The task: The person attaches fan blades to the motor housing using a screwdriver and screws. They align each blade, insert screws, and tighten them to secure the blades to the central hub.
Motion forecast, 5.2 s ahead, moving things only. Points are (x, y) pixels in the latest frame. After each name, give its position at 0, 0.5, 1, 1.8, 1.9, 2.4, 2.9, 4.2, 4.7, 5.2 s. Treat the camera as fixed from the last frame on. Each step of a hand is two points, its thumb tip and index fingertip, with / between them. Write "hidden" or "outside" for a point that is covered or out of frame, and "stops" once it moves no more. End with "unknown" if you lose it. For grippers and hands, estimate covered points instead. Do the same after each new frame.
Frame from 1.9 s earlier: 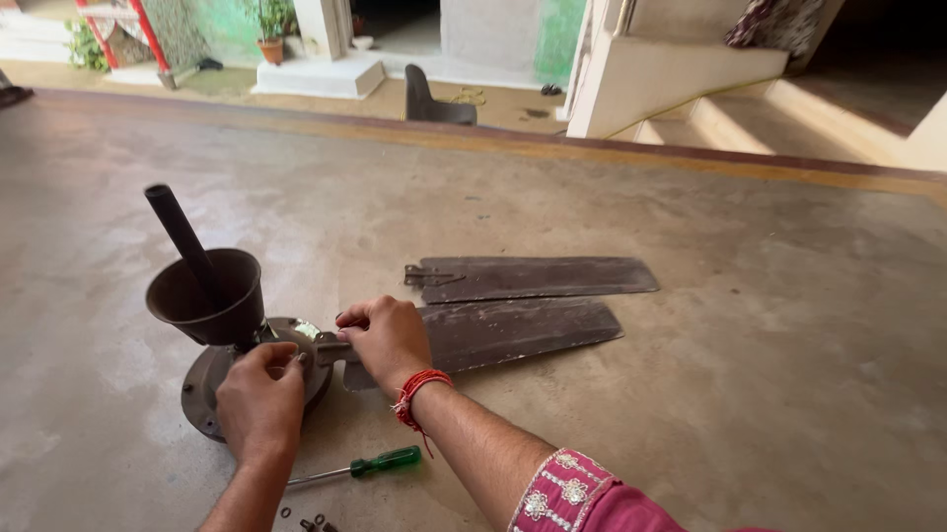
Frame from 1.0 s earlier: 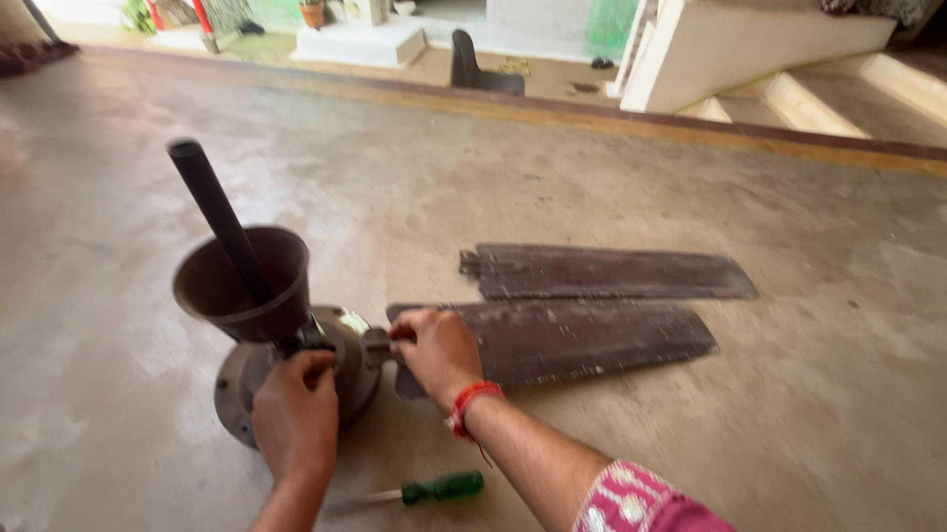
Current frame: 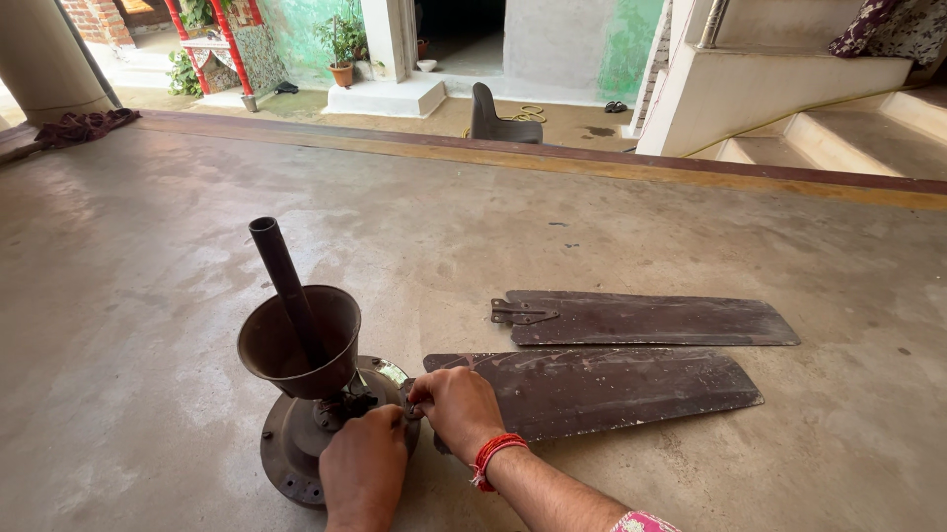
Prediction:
left hand: (398, 421)/(400, 415) (395, 421)/(402, 414) (401, 444)/(402, 456) (409, 457)/(403, 423) (411, 456)/(407, 427) (405, 432)/(404, 404) (402, 427)/(404, 411) (416, 429)/(416, 405) (421, 408)/(419, 404) (420, 410)/(420, 406)
right hand: (418, 401)/(411, 400) (419, 402)/(411, 405) (423, 411)/(424, 417) (416, 423)/(418, 426) (417, 426)/(420, 427) (412, 418)/(407, 420) (417, 417)/(418, 417) (434, 417)/(429, 417) (452, 475)/(442, 367) (495, 489)/(448, 363)

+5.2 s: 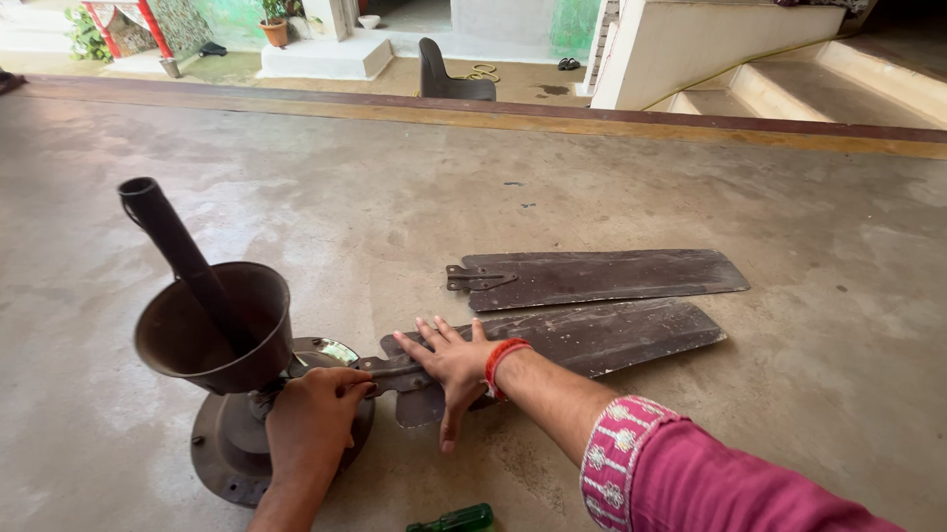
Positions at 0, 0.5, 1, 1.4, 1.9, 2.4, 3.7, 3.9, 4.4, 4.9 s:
brown fan blade with bracket: (555, 344) (554, 345) (543, 348) (547, 341) (553, 303) (553, 305) (551, 314) stops
left hand: (368, 381)/(369, 378) (373, 380)/(370, 377) (363, 387)/(361, 381) (355, 381)/(355, 382) (358, 384)/(359, 386) (359, 379)/(355, 379) (361, 386)/(361, 387) (360, 386)/(362, 387) (362, 387)/(363, 387) (384, 390)/(356, 397)
right hand: (454, 452)/(399, 331) (455, 435)/(388, 335) (454, 438)/(380, 341) (457, 431)/(380, 334) (465, 426)/(378, 341) (466, 424)/(377, 339) (465, 431)/(380, 346) stops

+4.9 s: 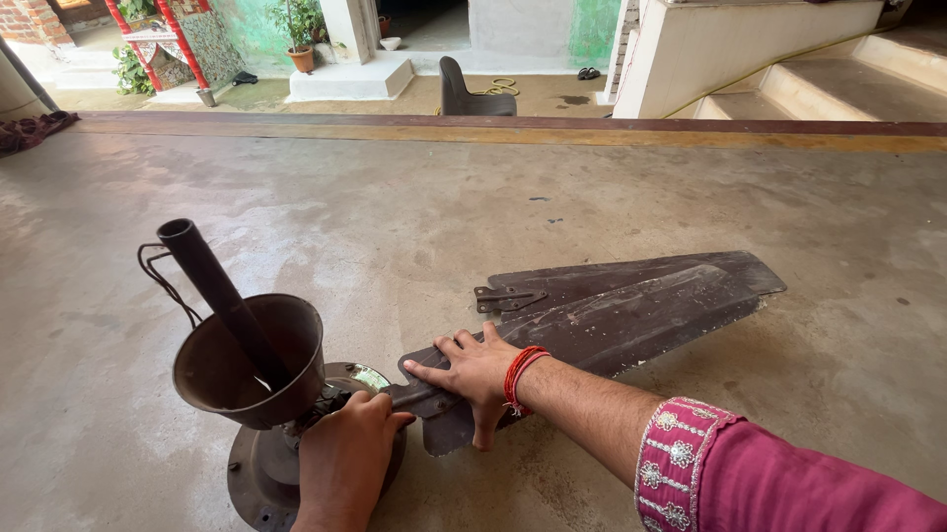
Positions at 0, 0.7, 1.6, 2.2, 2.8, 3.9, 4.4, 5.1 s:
left hand: (410, 413)/(382, 420) (389, 414)/(388, 417) (393, 405)/(384, 414) (398, 404)/(384, 407) (393, 405)/(392, 400) (412, 408)/(380, 397) (407, 405)/(379, 411) (384, 409)/(382, 406)

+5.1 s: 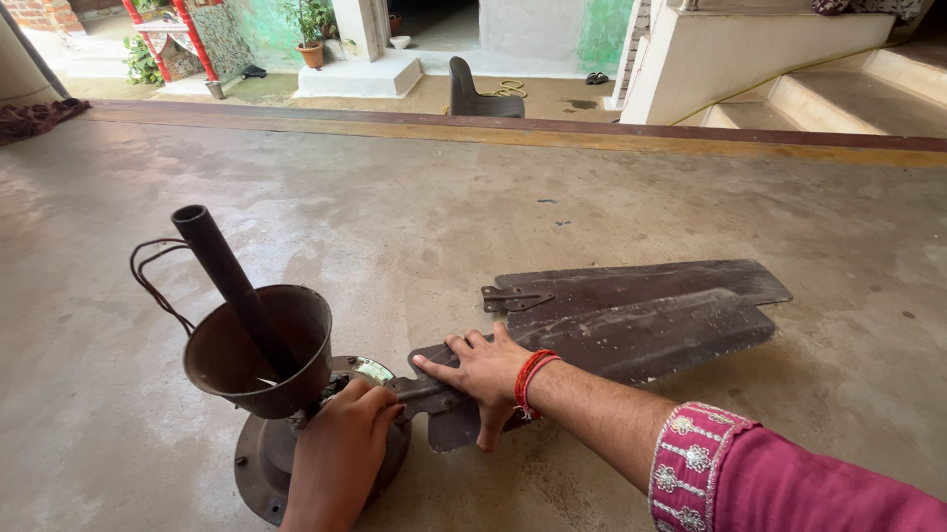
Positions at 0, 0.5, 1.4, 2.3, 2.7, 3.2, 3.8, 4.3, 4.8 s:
brown fan blade with bracket: (590, 349) (592, 358) (588, 382) (704, 315) stops
fan motor housing with downrod and canopy: (309, 415) (303, 419) (290, 421) (388, 368) stops
left hand: (394, 407)/(391, 404) (391, 436)/(388, 410) (395, 474)/(398, 424) (386, 254)/(356, 254) (419, 197)/(386, 210) (420, 196)/(388, 204) (417, 210)/(384, 214) (423, 226)/(387, 224) (379, 262)/(354, 281)
right hand: (495, 457)/(417, 362) (496, 461)/(417, 362) (487, 474)/(409, 371) (416, 238)/(422, 230) (431, 206)/(435, 205) (430, 173)/(432, 184) (434, 255)/(432, 265) (411, 214)/(409, 227) (417, 234)/(418, 241)

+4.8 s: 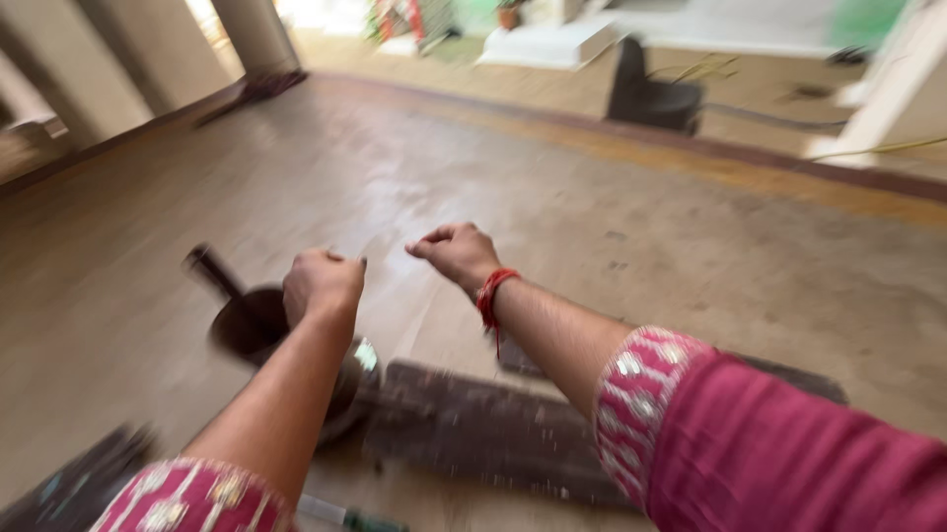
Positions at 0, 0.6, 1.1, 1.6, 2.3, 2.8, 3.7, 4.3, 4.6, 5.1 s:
brown fan blade with bracket: (518, 440) (518, 440) (518, 440) (518, 440) (518, 440) (518, 440) (518, 440) (518, 440) (445, 396) (430, 397)
small dark screw: (379, 467) (379, 467) (379, 467) (379, 467) (379, 467) (348, 381) (333, 286) (330, 280) (340, 289) hidden
left hand: (363, 268)/(347, 274) (297, 338)/(284, 359) (329, 355)/(307, 370) (337, 382)/(310, 391) (327, 466)/(296, 469) (376, 448)/(360, 447) (344, 337)/(345, 337) (358, 369)/(357, 375) (394, 402)/(382, 413) (392, 410)/(385, 415)
right hand: (408, 254)/(422, 257) (359, 337)/(371, 331) (373, 335)/(388, 328) (358, 356)/(362, 339) (370, 392)/(363, 380) (373, 391)/(368, 377) (366, 343)/(352, 336) (373, 351)/(368, 347) (381, 354)/(374, 348) (379, 358)/(370, 356)

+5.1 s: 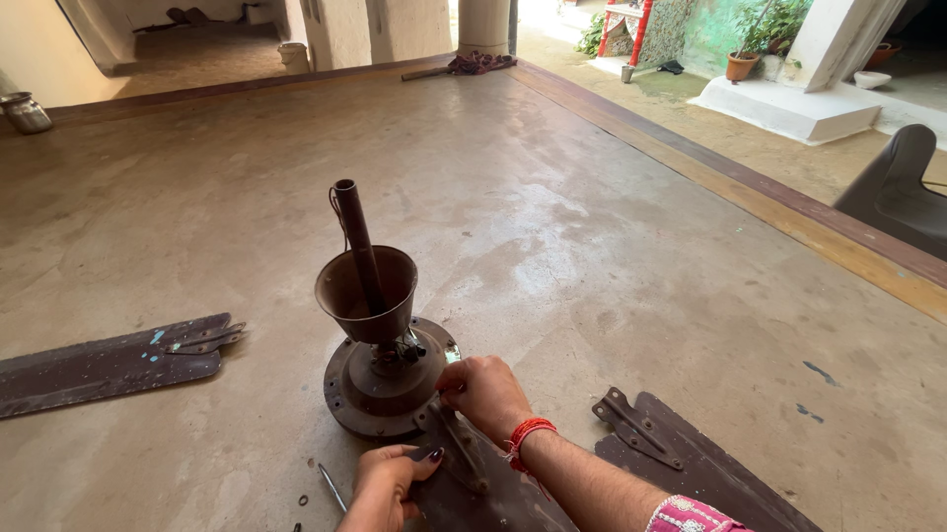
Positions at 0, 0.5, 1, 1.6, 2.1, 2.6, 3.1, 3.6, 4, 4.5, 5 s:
brown fan blade with bracket: (496, 499) (477, 493) (448, 477) (437, 479) (423, 483) (415, 487) (413, 487) (485, 526) (475, 495) (482, 500) (477, 507)
left hand: (439, 455)/(429, 454) (431, 437)/(408, 453) (422, 426)/(408, 417) (412, 429)/(404, 422) (411, 431)/(405, 416) (403, 428)/(411, 417) (401, 427)/(413, 416) (415, 424)/(419, 413) (420, 428)/(424, 419) (410, 424)/(418, 418) (410, 427)/(423, 421)
right hand: (448, 397)/(438, 389) (449, 397)/(437, 394) (448, 398)/(442, 386) (446, 406)/(440, 395) (440, 409)/(435, 399) (441, 402)/(434, 395) (436, 409)/(427, 407) (445, 410)/(442, 412) (440, 408)/(437, 412) (441, 409)/(445, 412) (450, 410)/(449, 416)

